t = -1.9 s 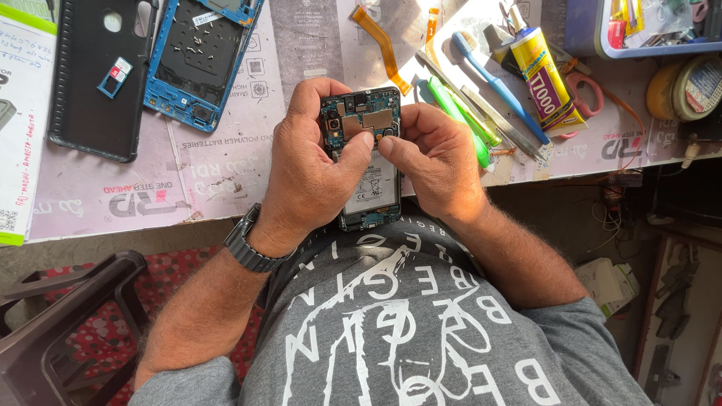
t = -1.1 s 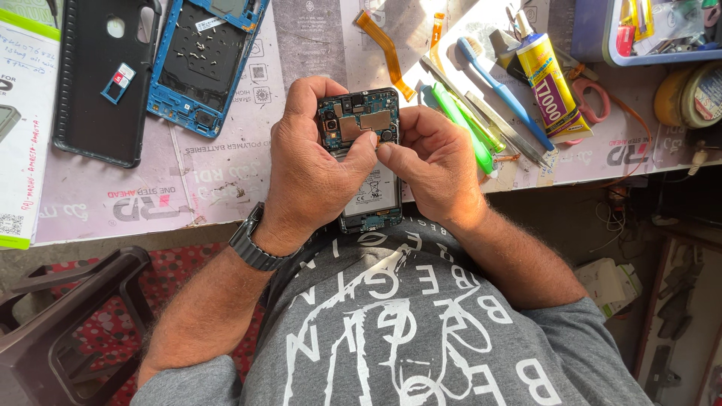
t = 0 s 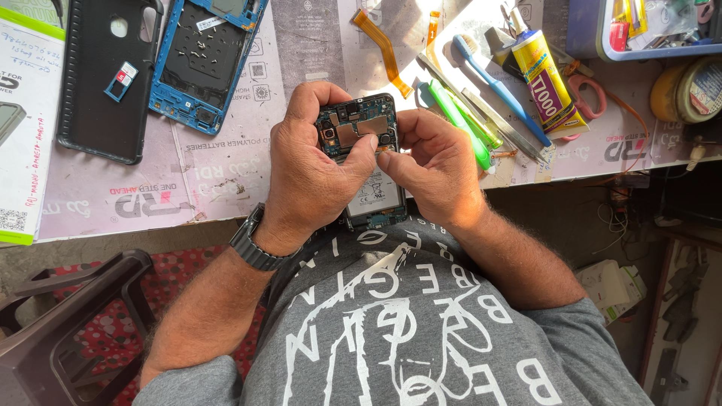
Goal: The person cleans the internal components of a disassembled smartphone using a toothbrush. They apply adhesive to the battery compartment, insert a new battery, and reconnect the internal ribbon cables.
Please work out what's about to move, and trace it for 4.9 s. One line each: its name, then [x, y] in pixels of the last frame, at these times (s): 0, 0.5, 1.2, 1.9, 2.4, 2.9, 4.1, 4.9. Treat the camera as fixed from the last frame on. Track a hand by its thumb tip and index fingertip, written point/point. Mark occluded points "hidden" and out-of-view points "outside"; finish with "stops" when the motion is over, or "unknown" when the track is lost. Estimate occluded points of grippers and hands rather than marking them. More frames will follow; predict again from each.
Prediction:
opened smartphone with exposed battery and circuit board: [367, 162] [366, 162] [361, 157] [363, 160] [363, 137] [365, 107] [338, 87] [329, 91]
left hand: [370, 136]/[347, 100] [372, 136]/[345, 100] [358, 136]/[334, 76] [355, 143]/[333, 79] [361, 136]/[351, 105] [359, 131]/[346, 107] [344, 105]/[336, 87] [334, 106]/[327, 78]
right hand: [379, 159]/[377, 128] [379, 158]/[377, 124] [383, 153]/[377, 125] [384, 145]/[379, 121] [387, 137]/[374, 116] [380, 144]/[372, 114] [424, 134]/[423, 112] [458, 82]/[461, 59]

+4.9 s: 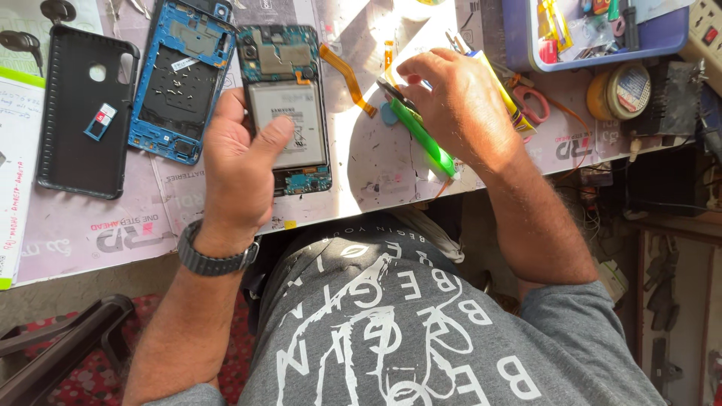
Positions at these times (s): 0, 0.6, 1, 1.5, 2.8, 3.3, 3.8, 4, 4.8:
opened smartphone with exposed battery and circuit board: [284, 109] [288, 125] [292, 129] [295, 126] stops
wide bent orange ribbon cable: [347, 77] [347, 77] [344, 67] [358, 145] [382, 131] [334, 137] [328, 144] [326, 145] [340, 123]
left hand: [290, 121]/[282, 98] [284, 130]/[269, 120] [288, 137]/[262, 117] [288, 138]/[266, 114] [300, 140]/[265, 122] [327, 150]/[326, 150] [315, 137]/[313, 152] [310, 140]/[310, 155] [298, 153]/[255, 135]
right hand: [404, 90]/[404, 70] [407, 131]/[417, 93] [346, 87]/[343, 56] [376, 172]/[357, 146] [431, 143]/[436, 136] [383, 152]/[385, 150] [377, 163]/[359, 155] [394, 152]/[360, 154] [349, 158]/[356, 155]

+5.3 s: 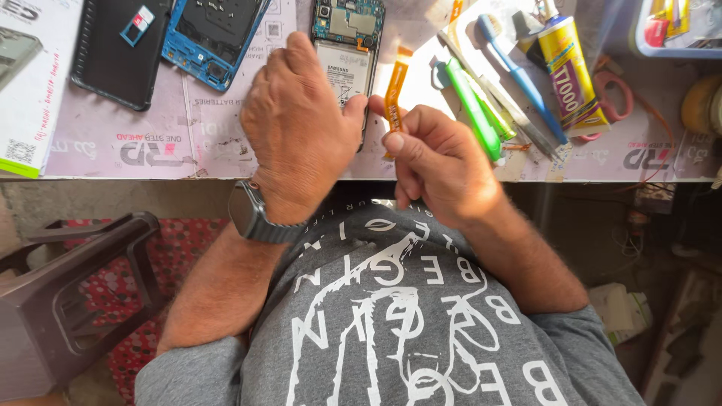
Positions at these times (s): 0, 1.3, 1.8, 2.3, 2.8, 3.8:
opened smartphone with exposed battery and circuit board: [342, 65] [373, 68] [375, 64] [372, 64] [373, 64] [380, 53]
wide bent orange ribbon cable: [394, 96] [419, 78] [416, 70] [420, 88] [413, 76] [426, 98]
left hand: [362, 99]/[300, 40] [360, 85]/[346, 28] [374, 107]/[378, 75] [364, 106]/[374, 91] [358, 109]/[377, 95] [360, 110]/[382, 99]
right hand: [397, 134]/[404, 146] [400, 122]/[404, 119] [401, 112]/[396, 106] [397, 123]/[400, 110] [397, 124]/[401, 100] [408, 126]/[408, 109]

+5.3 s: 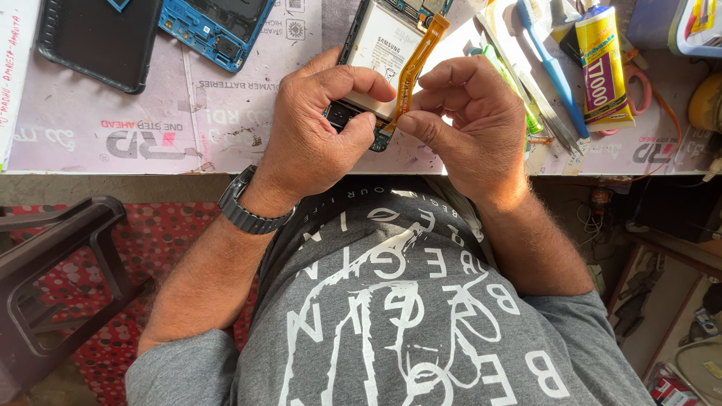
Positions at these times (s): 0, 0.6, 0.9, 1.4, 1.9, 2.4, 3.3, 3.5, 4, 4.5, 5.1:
opened smartphone with exposed battery and circuit board: [387, 54] [384, 52] [384, 49] [378, 45] [392, 24] [400, 34] [385, 44] [385, 43] [384, 48] [394, 51] [390, 53]
wide bent orange ribbon cable: [412, 70] [409, 70] [407, 69] [398, 60] [391, 48] [398, 56] [390, 53] [391, 50] [392, 55] [405, 61] [400, 60]
left hand: [364, 115]/[384, 94] [378, 121]/[386, 91] [376, 118]/[383, 91] [374, 117]/[375, 89] [380, 118]/[369, 73] [385, 125]/[374, 84] [379, 120]/[365, 78] [372, 118]/[361, 85] [380, 121]/[366, 79] [383, 121]/[368, 88] [380, 124]/[369, 85]
right hand: [404, 121]/[427, 80] [400, 120]/[430, 85] [396, 118]/[427, 88] [394, 125]/[419, 83] [397, 127]/[425, 75] [397, 131]/[428, 75] [393, 124]/[424, 58] [395, 124]/[423, 59] [392, 125]/[420, 56] [393, 127]/[412, 63] [393, 129]/[401, 74]

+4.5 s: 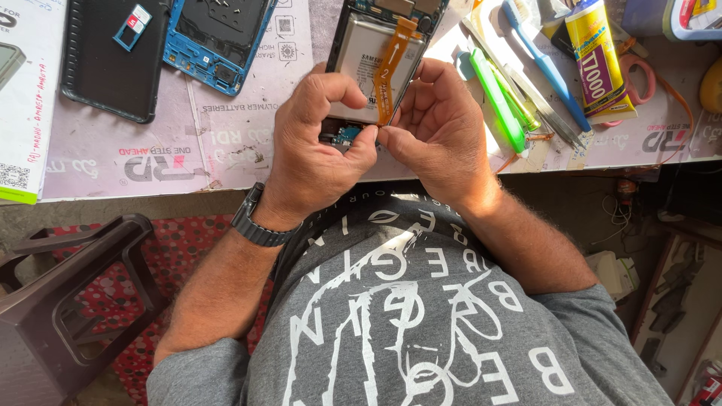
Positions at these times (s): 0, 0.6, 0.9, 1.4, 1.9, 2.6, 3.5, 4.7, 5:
opened smartphone with exposed battery and circuit board: [377, 62] [373, 64] [384, 55] [388, 53] [382, 101] [381, 127] [382, 126] [373, 112] [373, 112]
wide bent orange ribbon cable: [388, 70] [383, 70] [390, 75] [390, 72] [388, 122] [385, 147] [388, 144] [383, 130] [381, 130]
left hand: [372, 129]/[353, 100] [370, 133]/[353, 98] [372, 133]/[356, 100] [377, 141]/[330, 42] [383, 119]/[359, 32] [375, 114]/[365, 77] [377, 108]/[359, 68] [374, 104]/[350, 65] [369, 106]/[350, 64]
right hand: [382, 134]/[397, 71] [382, 137]/[387, 83] [381, 137]/[385, 89] [398, 131]/[393, 84] [397, 127]/[396, 87] [395, 128]/[390, 96] [395, 117]/[384, 92] [394, 117]/[380, 91] [390, 120]/[380, 97]

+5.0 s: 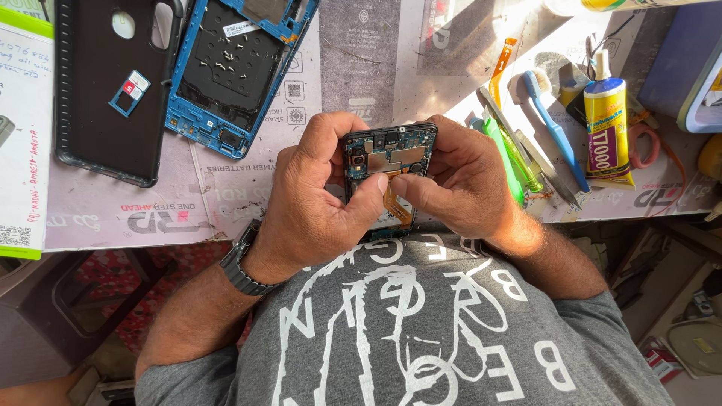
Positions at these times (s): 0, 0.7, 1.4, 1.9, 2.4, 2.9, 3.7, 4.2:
opened smartphone with exposed battery and circuit board: [385, 178] [386, 179] [387, 183] [387, 184] [387, 185] [384, 182] [387, 188] [366, 199]
wide bent orange ribbon cable: [391, 200] [394, 206] [392, 207] [395, 211] [397, 213] [387, 200] [395, 210] [377, 210]
left hand: [380, 174]/[364, 129] [385, 185]/[364, 133] [381, 186]/[365, 142] [381, 183]/[366, 141] [382, 182]/[367, 144] [366, 177]/[363, 133] [386, 167]/[364, 132] [377, 177]/[343, 151]
right hand: [402, 185]/[393, 156] [402, 186]/[396, 160] [403, 191]/[396, 167] [400, 190]/[391, 169] [397, 191]/[393, 175] [401, 184]/[392, 164] [395, 201]/[385, 163] [395, 238]/[382, 202]

